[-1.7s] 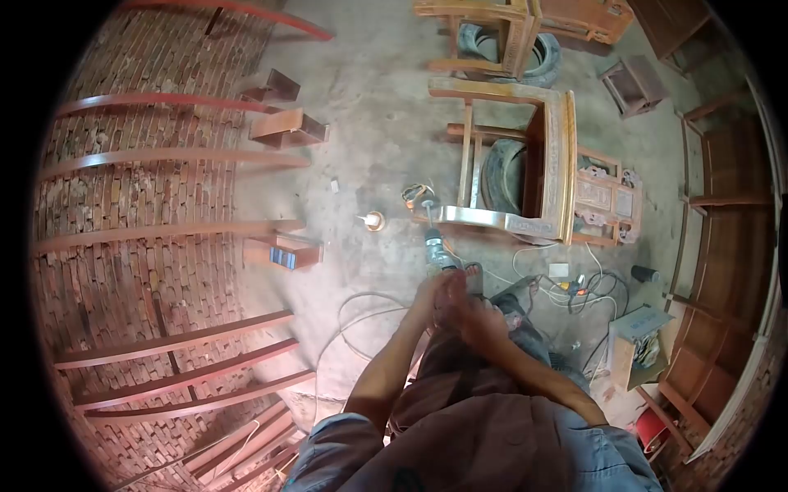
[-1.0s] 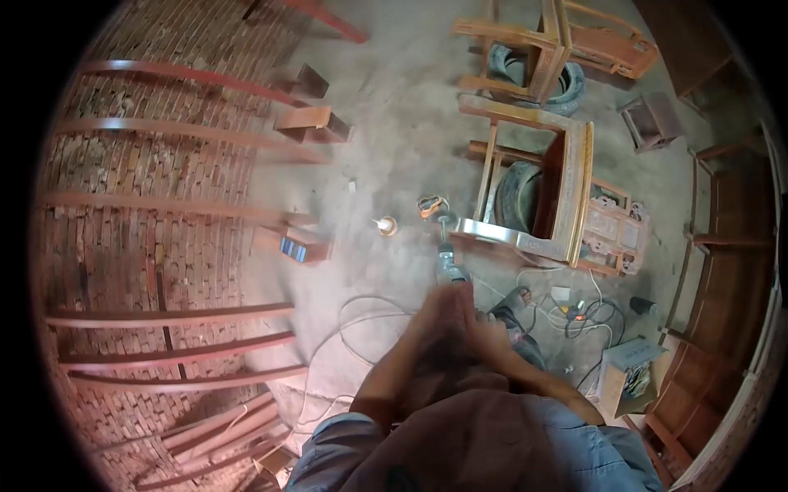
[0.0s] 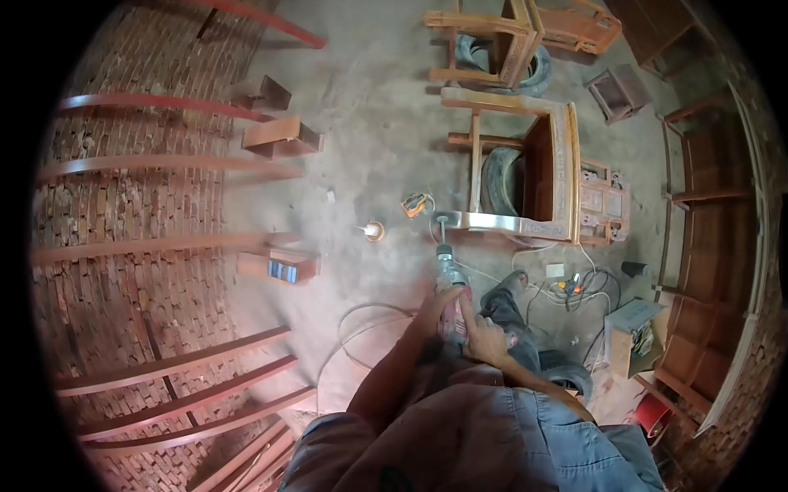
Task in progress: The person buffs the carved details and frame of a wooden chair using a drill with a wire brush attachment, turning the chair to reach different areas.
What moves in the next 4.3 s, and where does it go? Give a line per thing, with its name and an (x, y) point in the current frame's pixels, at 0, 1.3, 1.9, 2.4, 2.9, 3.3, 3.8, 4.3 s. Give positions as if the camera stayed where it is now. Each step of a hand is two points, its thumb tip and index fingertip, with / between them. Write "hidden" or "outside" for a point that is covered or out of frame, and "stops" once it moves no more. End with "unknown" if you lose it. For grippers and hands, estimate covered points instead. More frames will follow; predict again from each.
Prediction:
red and silver drill with wire brush: (452, 285) (479, 283) (564, 274) (566, 274) (582, 263) (582, 254) (584, 260) (581, 244)
left hand: (458, 289)/(464, 291) (487, 287)/(493, 293) (568, 279)/(570, 285) (577, 281)/(579, 284) (587, 270)/(590, 274) (590, 260)/(593, 264) (592, 264)/(595, 271) (585, 251)/(588, 256)
right hand: (469, 338)/(466, 298) (488, 340)/(497, 296) (549, 329)/(576, 289) (566, 335)/(575, 301) (585, 322)/(592, 290) (580, 316)/(591, 275) (593, 317)/(600, 273) (596, 300)/(598, 257)

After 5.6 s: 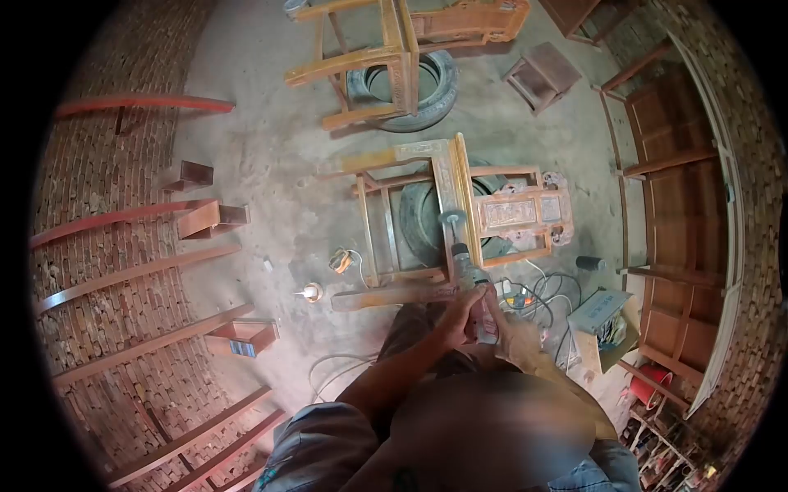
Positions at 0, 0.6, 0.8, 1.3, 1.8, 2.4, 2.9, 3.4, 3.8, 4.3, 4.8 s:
red and silver drill with wire brush: (473, 280) (470, 270) (470, 272) (470, 264) (469, 253) (466, 228) (463, 221) (448, 193) (447, 193) (436, 199) (444, 200)
left hand: (480, 290)/(488, 293) (477, 281)/(484, 286) (479, 283)/(487, 286) (478, 273)/(486, 280) (477, 258)/(486, 264) (476, 233)/(485, 238) (473, 225)/(482, 230) (457, 196)/(466, 203) (455, 197)/(462, 202) (444, 201)/(453, 206) (455, 204)/(463, 207)
right hand: (500, 341)/(491, 296) (498, 332)/(488, 284) (501, 331)/(491, 286) (501, 323)/(492, 276) (502, 311)/(491, 264) (497, 293)/(488, 239) (492, 285)/(486, 230) (474, 258)/(468, 203) (470, 255)/(465, 203) (460, 261)/(452, 221) (463, 268)/(463, 216)

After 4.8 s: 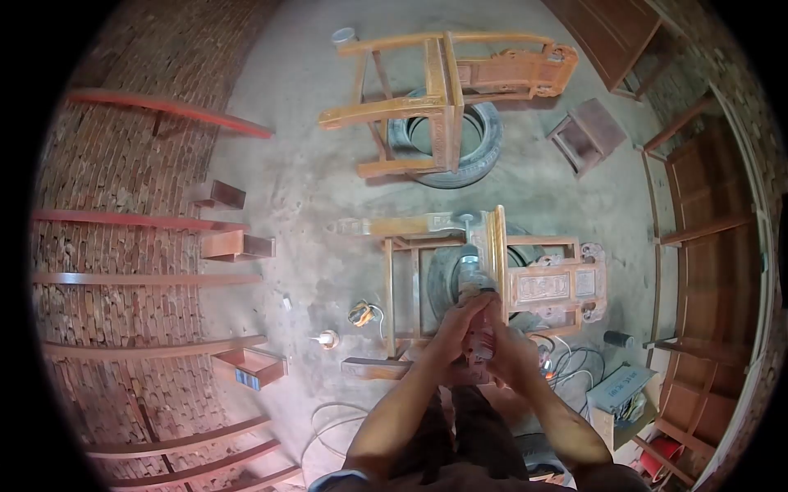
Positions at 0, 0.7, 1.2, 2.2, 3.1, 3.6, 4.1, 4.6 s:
red and silver drill with wire brush: (475, 288) (467, 295) (472, 293) (458, 298) (450, 287) (429, 292) (348, 283) (349, 285)
left hand: (486, 295)/(495, 297) (478, 301)/(483, 305) (483, 300)/(489, 305) (467, 306)/(475, 311) (457, 293)/(464, 296) (436, 298)/(445, 298) (349, 291)/(363, 293) (351, 293)/(363, 295)
right hand: (485, 363)/(493, 309) (479, 360)/(487, 312) (480, 360)/(491, 309) (477, 353)/(478, 313) (476, 342)/(469, 300) (452, 355)/(447, 309) (369, 339)/(357, 296) (378, 346)/(361, 300)

